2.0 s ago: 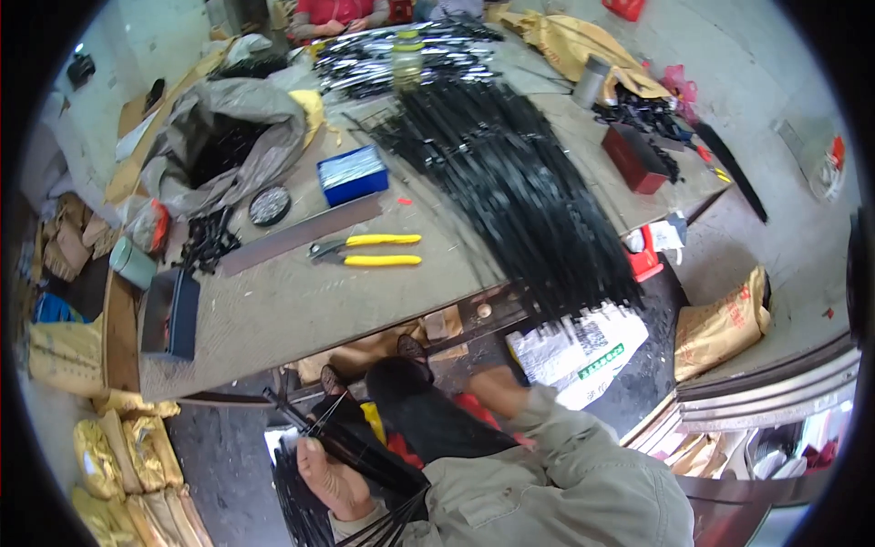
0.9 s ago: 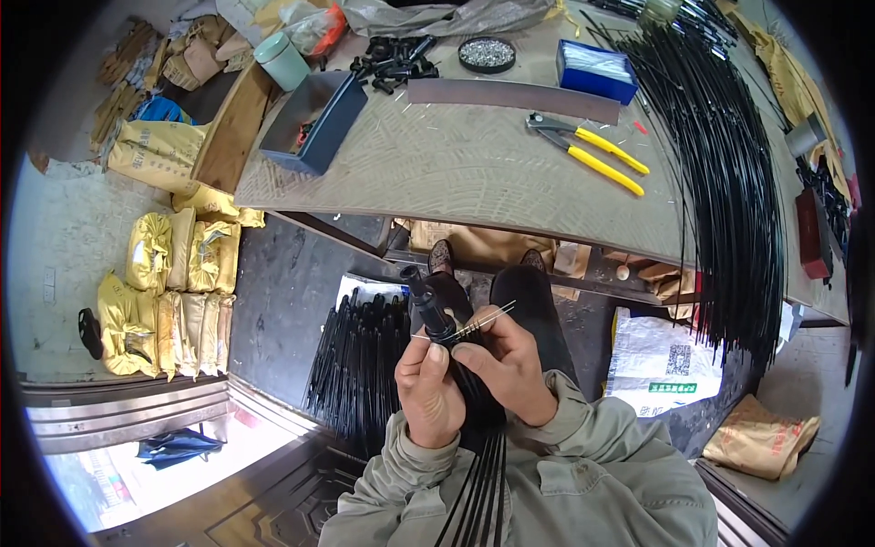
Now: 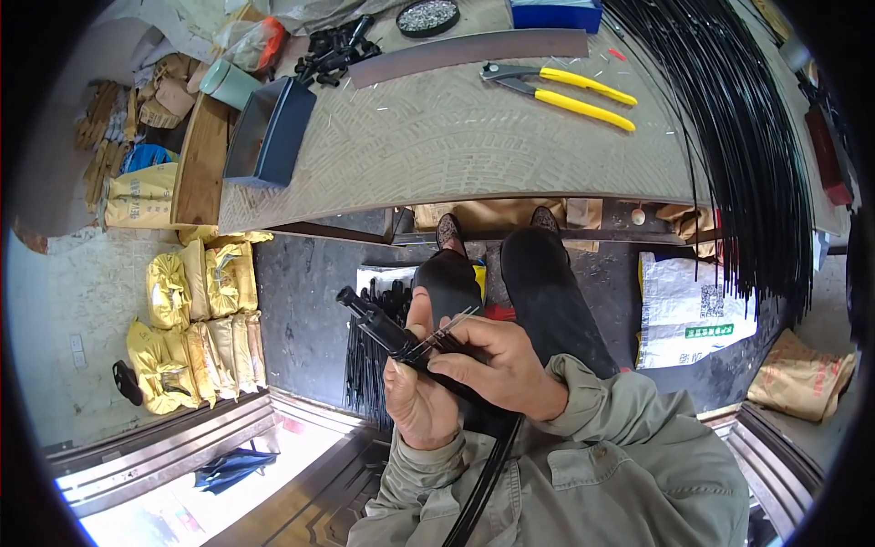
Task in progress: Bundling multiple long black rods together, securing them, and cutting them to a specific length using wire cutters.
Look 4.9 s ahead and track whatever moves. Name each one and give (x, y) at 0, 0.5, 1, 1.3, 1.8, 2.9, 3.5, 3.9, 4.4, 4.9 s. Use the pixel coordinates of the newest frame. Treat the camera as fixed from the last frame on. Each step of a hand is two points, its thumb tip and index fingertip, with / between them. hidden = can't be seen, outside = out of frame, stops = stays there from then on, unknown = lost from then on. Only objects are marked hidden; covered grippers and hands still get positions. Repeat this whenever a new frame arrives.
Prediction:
bundle of black umbrella ribs: (458, 386) (451, 392) (455, 386) (432, 372) (369, 374) (380, 373) (372, 380) (367, 385) (362, 415) (371, 432)
left hand: (402, 369)/(415, 325) (397, 383)/(405, 330) (403, 385)/(421, 316) (401, 387)/(416, 316) (363, 371)/(352, 347) (353, 372)/(357, 344) (353, 387)/(371, 355) (352, 402)/(370, 360) (353, 439)/(376, 389) (372, 462)/(387, 398)
right hand: (435, 365)/(434, 354) (436, 375)/(431, 365) (439, 374)/(436, 369) (449, 367)/(462, 357) (392, 373)/(396, 358) (396, 365)/(404, 356) (393, 386)/(400, 369) (398, 384)/(400, 371) (394, 412)/(403, 385) (410, 425)/(408, 373)

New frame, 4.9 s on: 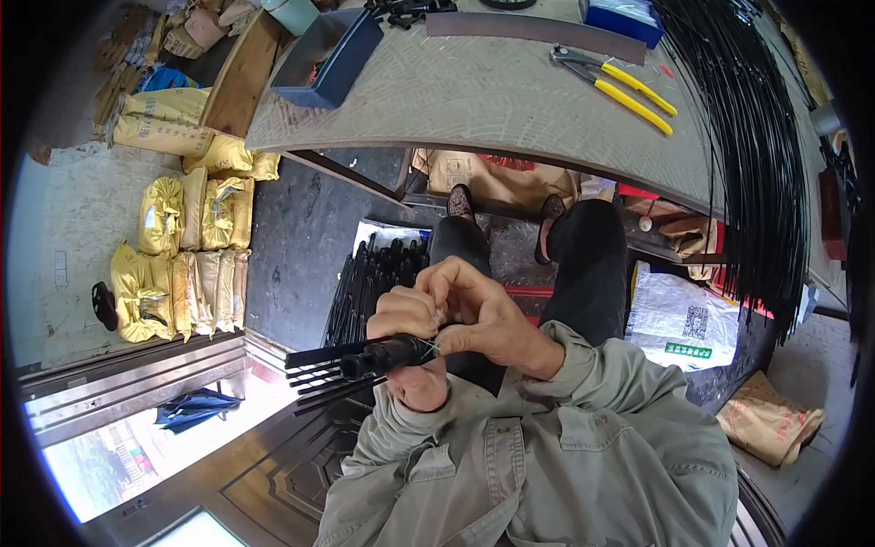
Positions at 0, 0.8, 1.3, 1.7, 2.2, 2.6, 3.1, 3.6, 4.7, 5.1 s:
bundle of black umbrella ribs: (396, 356) (432, 367) (400, 352) (396, 333) (449, 321) (453, 295) (504, 322) (503, 340) (503, 376) (506, 357)
yellow-handled wire cutters: (614, 83) (614, 83) (614, 83) (614, 83) (604, 77) (644, 148) (639, 298) (610, 328) (602, 392) (610, 330)
left hand: (404, 383)/(421, 320) (473, 339)/(451, 333) (444, 319)/(421, 317) (439, 304)/(423, 304) (492, 301)/(478, 297) (490, 286)/(468, 278) (526, 319)/(509, 298) (531, 333)/(526, 310) (529, 423)/(565, 349) (546, 391)/(559, 319)
right hand: (437, 354)/(438, 303) (465, 359)/(446, 315) (446, 332)/(456, 325) (469, 301)/(478, 290) (610, 91)/(630, 91) (628, 160)/(624, 161) (636, 257)/(620, 261) (627, 322)/(623, 304) (638, 387)/(629, 345) (646, 326)/(632, 280)

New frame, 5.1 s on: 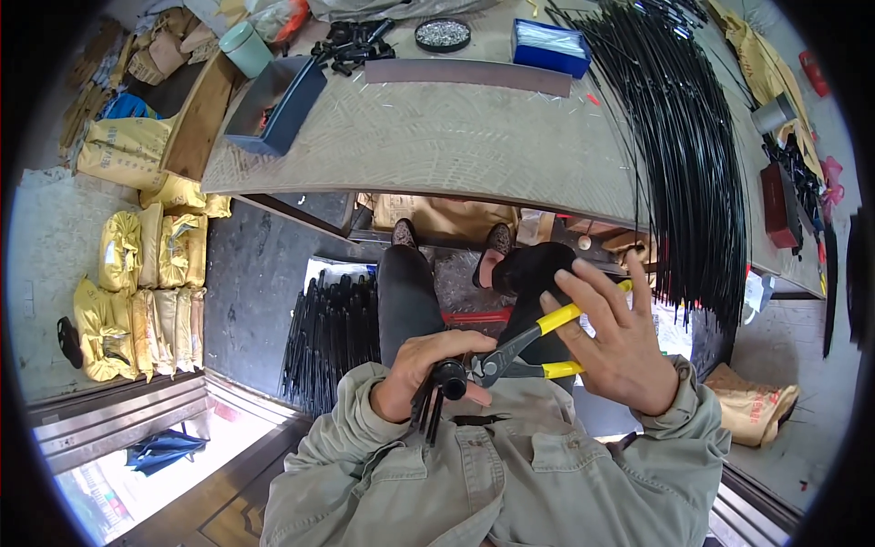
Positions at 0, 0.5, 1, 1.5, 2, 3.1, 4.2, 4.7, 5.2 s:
bundle of black umbrella ribs: (443, 379) (431, 358) (380, 361) (364, 361) (360, 356) (363, 361) (380, 290) (377, 287) (352, 284)
yellow-handled wire cutters: (540, 347) (523, 338) (486, 314) (526, 286) (491, 338) (490, 335) (435, 373) (506, 40) (456, 13)
left hand: (484, 407)/(487, 342) (482, 387)/(471, 320) (450, 368)/(409, 277) (419, 347)/(388, 267) (416, 343)/(372, 271) (423, 390)/(418, 321) (354, 303)/(436, 297) (372, 290)/(398, 269) (342, 282)/(386, 271)
right hand: (576, 341)/(555, 301) (551, 349)/(542, 310) (504, 324)/(505, 316) (524, 267)/(492, 247) (491, 331)/(487, 307) (524, 349)/(506, 319) (490, 381)/(488, 422) (482, 65)/(487, 59) (464, 35)/(471, 29)

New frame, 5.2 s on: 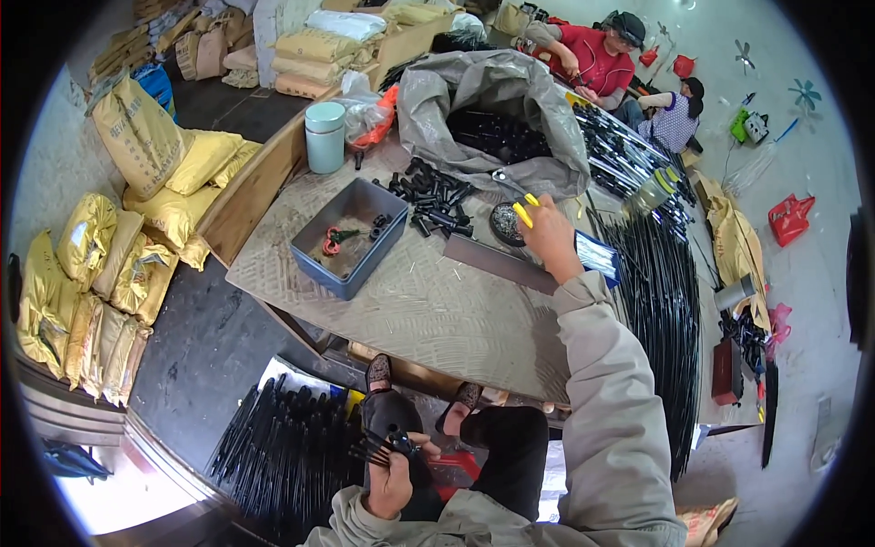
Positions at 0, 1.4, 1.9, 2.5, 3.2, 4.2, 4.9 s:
bundle of black umbrella ribs: (394, 449) (478, 535) (471, 534) (445, 526) (444, 524) (431, 528) (438, 530)
yellow-handled wire cutters: (525, 202) (562, 483) (559, 489) (526, 501) (519, 504) (520, 522) (525, 520)
left hand: (391, 449)/(424, 440) (490, 546)/(500, 505) (490, 541)/(495, 502) (463, 538)/(473, 500) (464, 536)/(465, 487) (433, 543)/(457, 507) (427, 542)/(461, 507)
right hand: (520, 223)/(527, 218) (499, 532)/(507, 518) (490, 535)/(498, 520) (543, 500)/(537, 486) (540, 508)/(536, 495) (526, 536)/(525, 525) (528, 538)/(523, 523)

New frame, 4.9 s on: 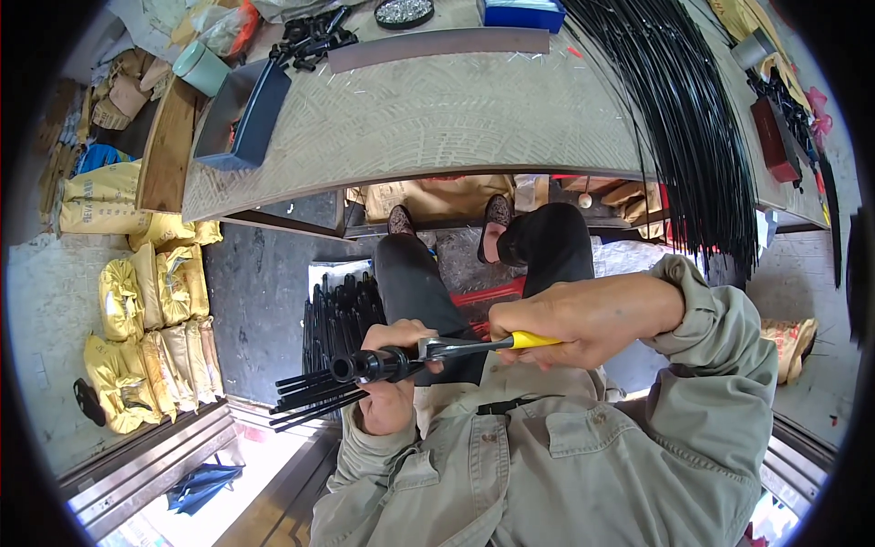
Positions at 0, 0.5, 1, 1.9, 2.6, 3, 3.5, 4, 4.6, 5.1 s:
bundle of black umbrella ribs: (380, 372) (378, 331) (334, 363) (458, 306) (387, 300) (367, 288) (372, 302) (368, 287) (346, 324) (323, 314)
yellow-handled wire cutters: (506, 342) (485, 330) (517, 90) stops
left hand: (352, 390)/(423, 335) (362, 339)/(403, 296) (297, 387)/(306, 346) (465, 328)/(444, 266) (410, 307)/(383, 261) (370, 286)/(355, 250) (327, 302)/(359, 287) (390, 305)/(383, 271) (370, 321)/(362, 291) (357, 312)/(344, 279)
right hand: (526, 370)/(511, 347) (505, 347)/(491, 325) (479, 171)/(483, 153) (437, 329)/(428, 303) (402, 302)/(417, 274) (385, 305)/(399, 271) (389, 319)/(390, 278) (368, 299)/(378, 257) (254, 83)/(258, 82) (239, 102)/(238, 98)

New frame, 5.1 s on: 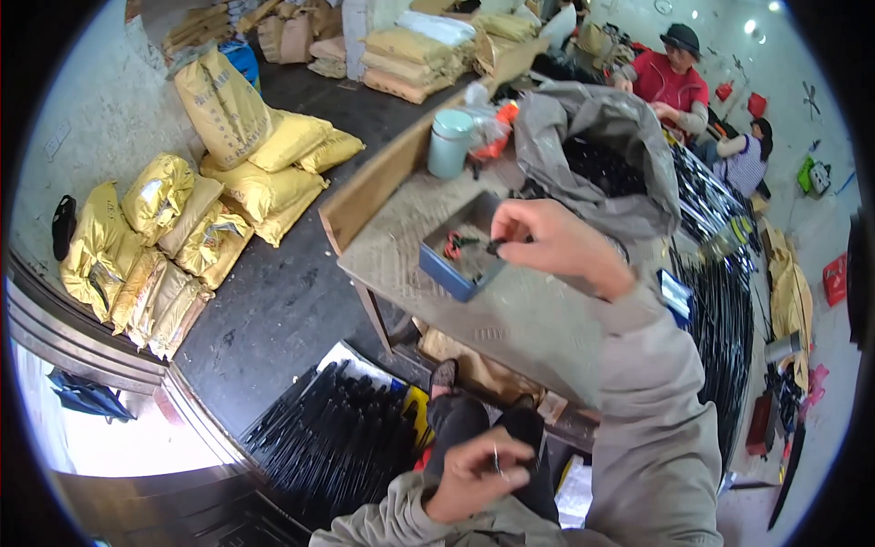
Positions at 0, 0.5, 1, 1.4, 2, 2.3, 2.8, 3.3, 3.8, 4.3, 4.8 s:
bundle of black umbrella ribs: (495, 472) (591, 462) (605, 459) (607, 462) (610, 470) (603, 466) (584, 499) (562, 510) (546, 537) (545, 534) (525, 513)
small black plastic cap: (496, 248) (609, 437) (631, 440) (622, 446) (623, 463) (613, 459) (586, 489) (564, 499) (544, 536) (547, 528) (527, 507)
left hand: (530, 483)/(535, 460) (603, 467)/(602, 447) (615, 463)/(614, 445) (599, 468)/(604, 450) (604, 475)/(607, 453) (603, 474)/(605, 448) (587, 501)/(588, 476) (571, 515)/(567, 488) (543, 539)/(547, 520) (547, 538)/(549, 519) (527, 517)/(528, 497)
right hand: (512, 253)/(509, 244) (617, 435)/(604, 431) (634, 462)/(640, 442) (622, 457)/(633, 441) (621, 462)/(636, 458) (613, 458)/(628, 458) (595, 503)/(596, 482) (558, 519)/(577, 501) (559, 541)/(567, 520) (555, 540)/(564, 517) (531, 514)/(545, 492)

